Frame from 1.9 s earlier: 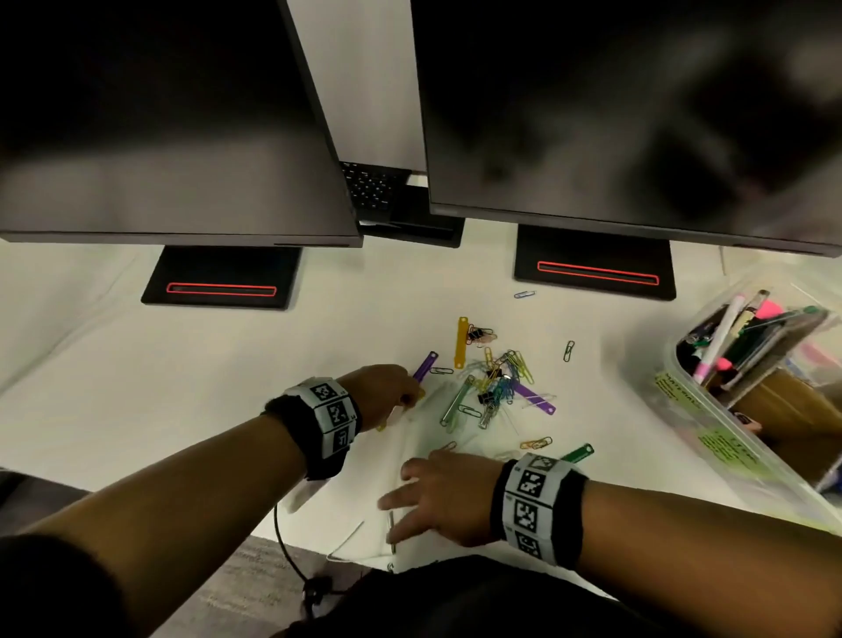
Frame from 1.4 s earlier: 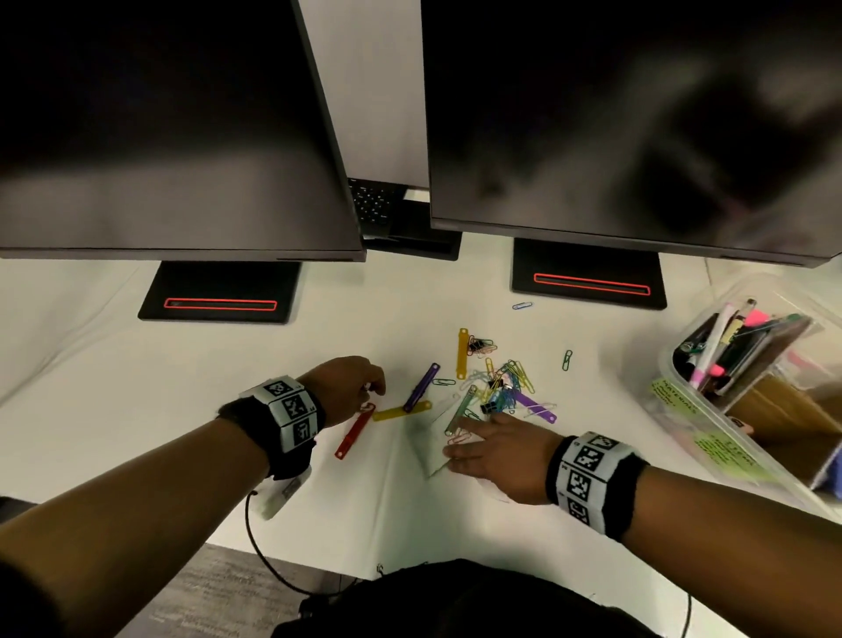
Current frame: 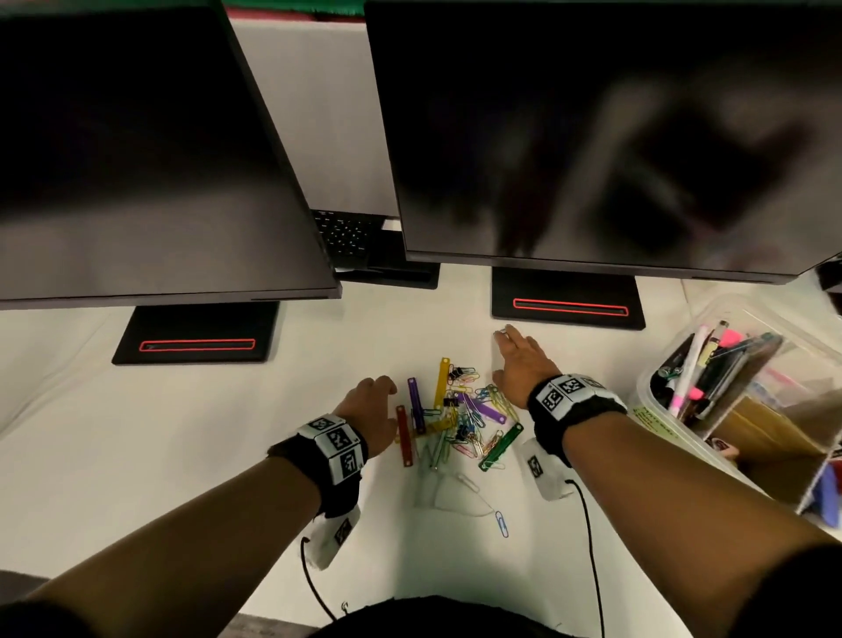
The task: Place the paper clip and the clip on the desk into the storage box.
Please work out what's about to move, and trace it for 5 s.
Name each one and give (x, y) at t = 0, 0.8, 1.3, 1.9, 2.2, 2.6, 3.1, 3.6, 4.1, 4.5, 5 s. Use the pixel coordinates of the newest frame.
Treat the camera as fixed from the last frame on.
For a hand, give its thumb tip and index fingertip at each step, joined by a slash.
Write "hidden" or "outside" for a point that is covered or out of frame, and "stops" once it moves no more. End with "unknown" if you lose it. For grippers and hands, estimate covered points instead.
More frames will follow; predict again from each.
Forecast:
yellow plastic fastener strip: (442, 381) (442, 381) (440, 368) hidden hidden hidden (415, 372) hidden hidden hidden hidden
yellow plastic fastener strip: (437, 426) (437, 426) (437, 426) (437, 426) (437, 426) (437, 426) (437, 426) (437, 426) (445, 442) (453, 449) (452, 449)
dark purple fastener strip: (416, 405) (438, 389) (446, 391) (444, 358) (447, 356) (438, 371) (408, 368) (425, 390) hidden hidden hidden
light purple fastener strip: (484, 409) (484, 409) (484, 409) (484, 409) (468, 388) (474, 398) (482, 412) (491, 374) (496, 407) hidden hidden
green plastic fastener strip: (500, 447) (494, 454) (491, 422) (509, 406) (481, 395) (476, 390) (481, 394) (512, 386) (512, 409) hidden hidden
red plastic fastener strip: (404, 435) (435, 453) hidden hidden hidden hidden hidden hidden hidden (425, 463) (426, 474)
small black binder clip: (455, 374) (455, 374) (455, 374) (449, 348) stops
left hand: (394, 418)/(392, 387) (431, 401)/(422, 388) (435, 403)/(437, 400) (442, 377)/(433, 358) (439, 371)/(434, 357) (430, 387)/(429, 385) (405, 379)/(411, 383) (438, 400)/(419, 405) (425, 440)/(441, 413) (425, 435)/(443, 417) (441, 446)/(449, 415)
right hand: (495, 373)/(497, 332) (511, 442)/(502, 432) (512, 420)/(498, 400) (519, 412)/(512, 402) (490, 403)/(483, 385) (490, 399)/(476, 381) (487, 404)/(490, 390) (504, 387)/(507, 387) (495, 410)/(507, 425) (480, 457)/(495, 455) (513, 451)/(517, 449)

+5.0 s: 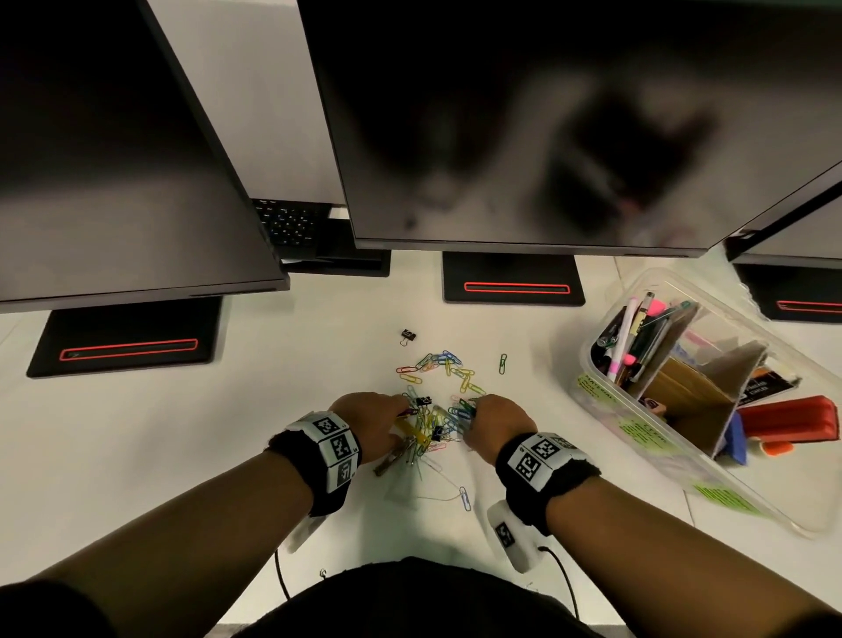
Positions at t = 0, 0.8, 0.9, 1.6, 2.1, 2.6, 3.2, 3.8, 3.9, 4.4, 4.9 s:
yellow plastic fastener strip: hidden hidden hidden hidden (519, 358) (743, 296) (761, 271) hidden hidden hidden hidden
yellow plastic fastener strip: (413, 431) (429, 435) (435, 431) (486, 401) (531, 374) (651, 327) (789, 272) hidden hidden hidden hidden
dark purple fastener strip: hidden hidden hidden hidden hidden (753, 293) (770, 263) hidden hidden hidden hidden
red plastic fastener strip: (389, 459) (400, 473) (400, 476) hidden hidden hidden hidden hidden hidden hidden hidden
left hand: (402, 431)/(408, 400) (421, 443)/(428, 411) (417, 462)/(429, 421) (441, 435)/(429, 424) (516, 366)/(503, 379) (739, 310)/(734, 319) (771, 278)/(763, 271) (705, 340)/(730, 320) (699, 333)/(724, 319) (454, 411)/(453, 371) (436, 521)/(446, 472)
right hand: (471, 428)/(475, 426) (681, 343)/(695, 368) (712, 357)/(720, 378) (723, 360)/(732, 360) (707, 361)/(712, 354) (745, 337)/(731, 341) (761, 349)/(750, 356) (755, 356)/(733, 341) (757, 343)/(737, 336) (498, 458)/(488, 421) (472, 456)/(472, 445)

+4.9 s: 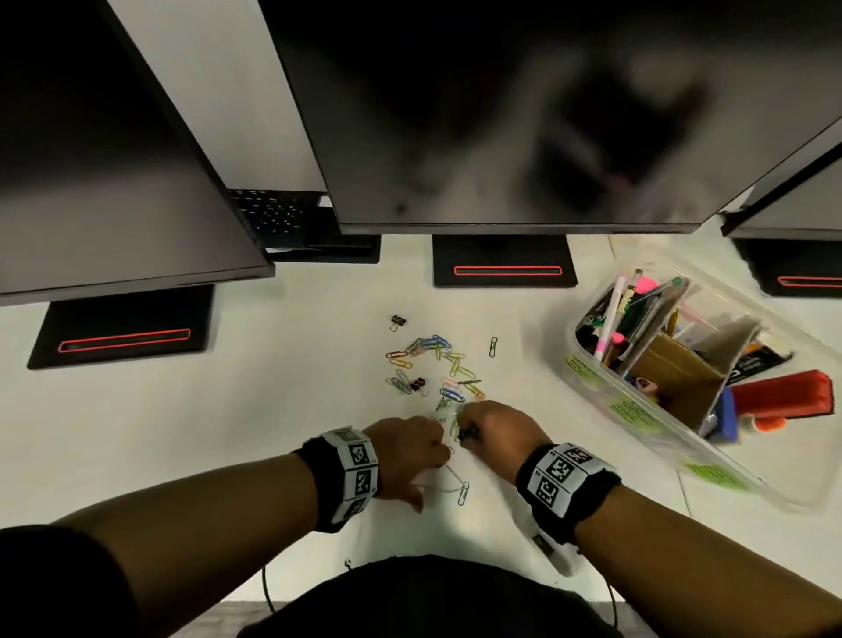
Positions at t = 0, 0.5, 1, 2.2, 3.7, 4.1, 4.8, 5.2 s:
left hand: (425, 502)/(436, 454) (429, 403)/(428, 405) (438, 409)/(431, 393) (371, 333)/(375, 332) (708, 310)/(699, 296) (719, 314)/(704, 306) (475, 362)/(472, 337) (412, 438)/(394, 365)
right hand: (461, 438)/(462, 428) (483, 390)/(478, 391) (495, 369)/(479, 368) (422, 384)/(412, 377) (756, 328)/(739, 321) (745, 328)/(735, 306) (545, 375)/(533, 358) (456, 507)/(459, 427)

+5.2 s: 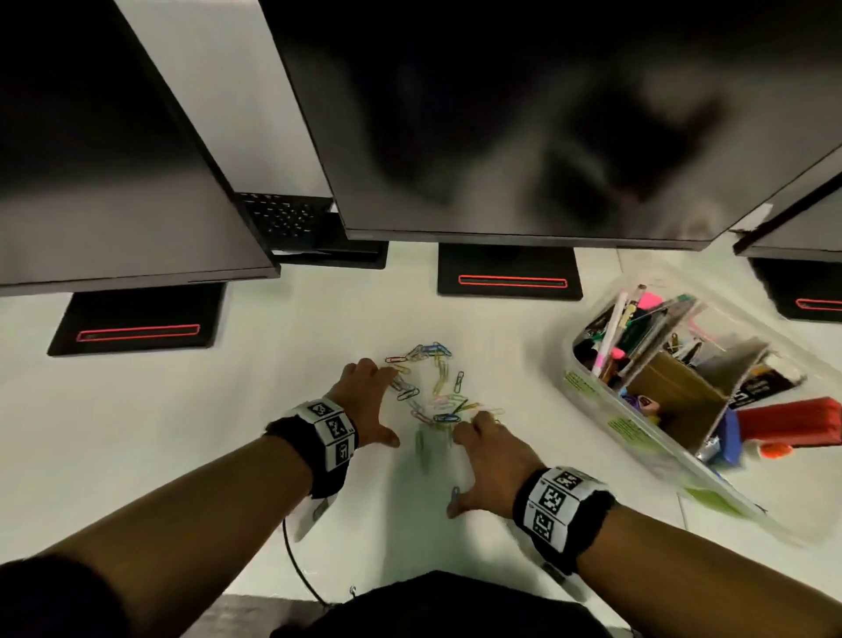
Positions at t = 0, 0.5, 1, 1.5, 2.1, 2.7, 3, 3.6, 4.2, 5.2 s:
bunch of colored paper clips: (432, 388) (440, 390) (446, 380) (431, 407) (447, 399) (481, 346) (613, 317) (687, 334) (682, 352) (682, 352)
blue paper clip: (455, 496) (456, 456) (456, 418) (456, 418) (456, 418) hidden hidden hidden hidden hidden
left hand: (404, 443)/(393, 370) (430, 471)/(403, 362) (422, 377)/(429, 362) (406, 407)/(409, 366) (437, 401)/(436, 385) (480, 346)/(488, 338) (622, 318)/(628, 309) (682, 337)/(703, 328) (459, 359)/(468, 334) (400, 383)/(409, 373)
right hand: (444, 515)/(453, 435) (444, 429)/(486, 362) (461, 373)/(460, 327) (451, 406)/(438, 361) (447, 403)/(445, 387) (503, 343)/(493, 339) (649, 320)/(634, 316) (721, 344)/(704, 328) (510, 378)/(504, 358) (428, 420)/(445, 354)

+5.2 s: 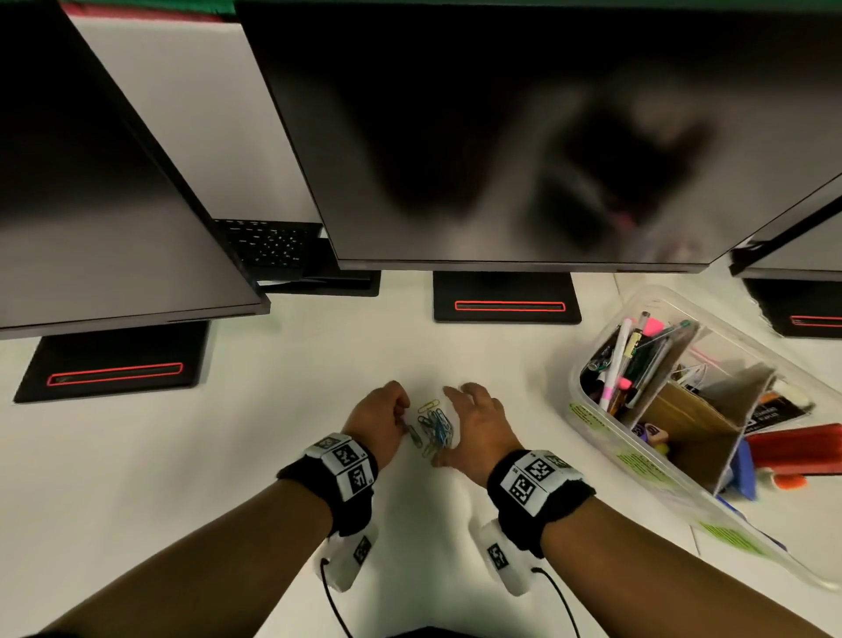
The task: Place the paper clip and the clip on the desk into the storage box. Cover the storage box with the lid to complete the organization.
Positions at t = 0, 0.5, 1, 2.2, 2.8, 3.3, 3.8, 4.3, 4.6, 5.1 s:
clear plastic storage box: (713, 431) (713, 431) (713, 431) (713, 431) (713, 431) (713, 431) (713, 431) (701, 425) (618, 399) (533, 395)
left hand: (399, 418)/(409, 408) (410, 432)/(403, 409) (454, 444)/(451, 416) (434, 437)/(441, 429) (402, 432)/(412, 428) (556, 362)/(575, 358) (721, 350)/(734, 346) (591, 341)/(599, 308) (501, 352)/(521, 302) (410, 386)/(408, 334)
right hand: (430, 458)/(445, 385) (446, 432)/(434, 429) (490, 423)/(475, 422) (620, 349)/(608, 355) (470, 445)/(473, 437) (609, 392)/(601, 396) (776, 363)/(761, 363) (831, 429)/outside (740, 372)/(736, 361) (653, 334)/(656, 359)

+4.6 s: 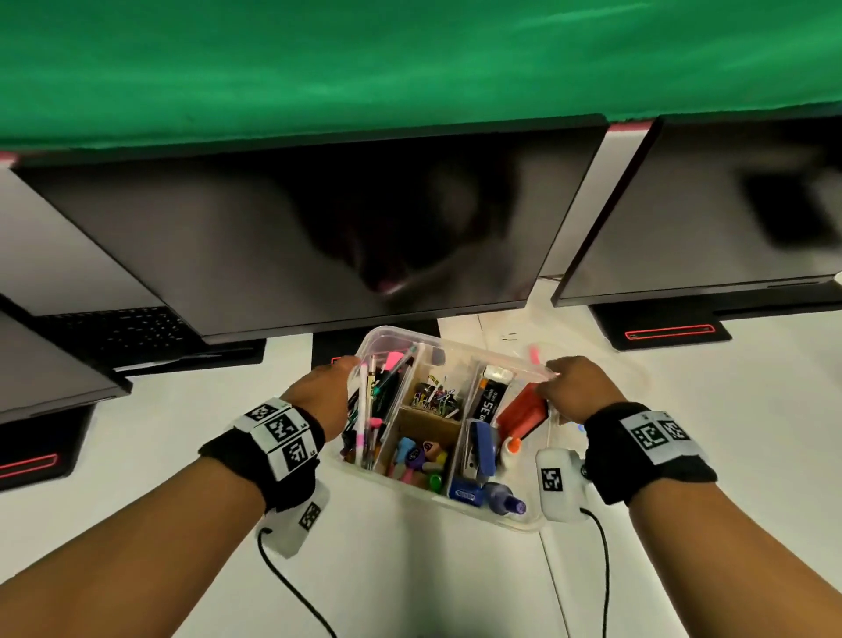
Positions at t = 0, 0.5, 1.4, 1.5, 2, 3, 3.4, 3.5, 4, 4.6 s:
clear plastic storage box: (445, 428) (364, 436) (354, 443) stops
clear lid with pink handle: (539, 349) (539, 349) (537, 394) (547, 392) (402, 341) (316, 434) (336, 435) (335, 436) (329, 431) (324, 427)
left hand: (338, 401)/(359, 353) (248, 444)/(252, 397) (252, 450)/(255, 399) (256, 443)/(261, 394) (280, 381)/(249, 313) (259, 399)/(240, 404) (258, 402)/(251, 391) (257, 401)/(244, 383) (265, 393)/(260, 365) (344, 410)/(352, 349)
right hand: (541, 388)/(546, 379) (482, 365)/(498, 386) (543, 409)/(552, 393) (562, 393)/(560, 377) (479, 279)/(449, 249) (439, 406)/(454, 373) (459, 418)/(473, 387) (460, 419)/(477, 389) (446, 403)/(459, 372) (344, 539)/(375, 442)

